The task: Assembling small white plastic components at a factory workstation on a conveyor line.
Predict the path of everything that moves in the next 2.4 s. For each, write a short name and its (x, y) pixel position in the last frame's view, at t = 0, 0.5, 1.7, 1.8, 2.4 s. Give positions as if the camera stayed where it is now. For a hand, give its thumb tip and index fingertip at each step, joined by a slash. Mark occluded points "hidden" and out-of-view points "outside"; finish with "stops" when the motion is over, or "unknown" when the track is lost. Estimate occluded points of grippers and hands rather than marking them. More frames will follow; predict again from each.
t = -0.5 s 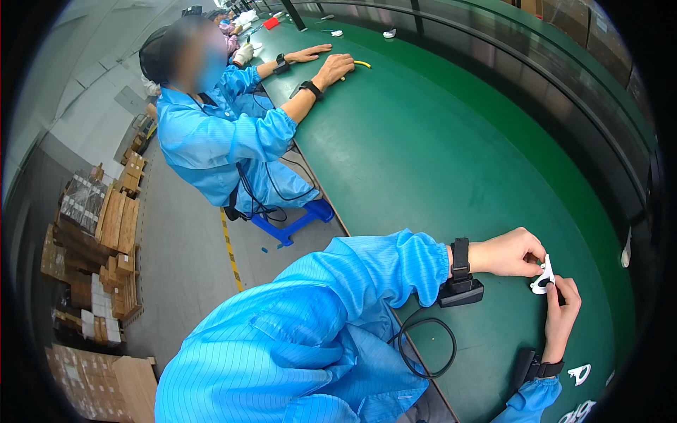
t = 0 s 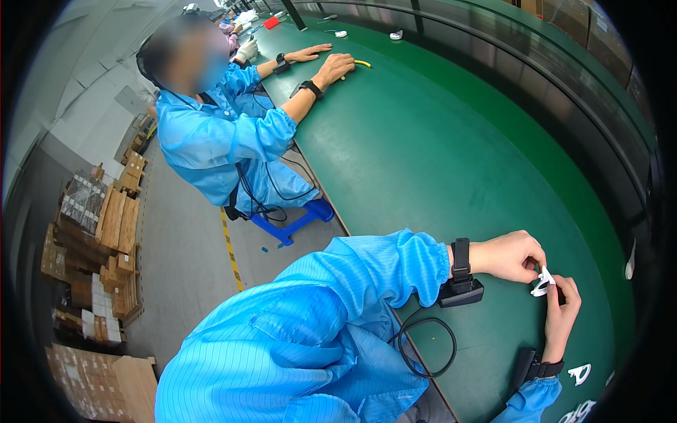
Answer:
small white plastic clip assembly: (544, 280) (546, 283) (553, 290) (552, 289) (556, 296)
left hand: (532, 276)/(537, 272) (536, 281)/(533, 279) (543, 284)/(555, 280) (543, 284)/(555, 280) (548, 295)/(558, 287)

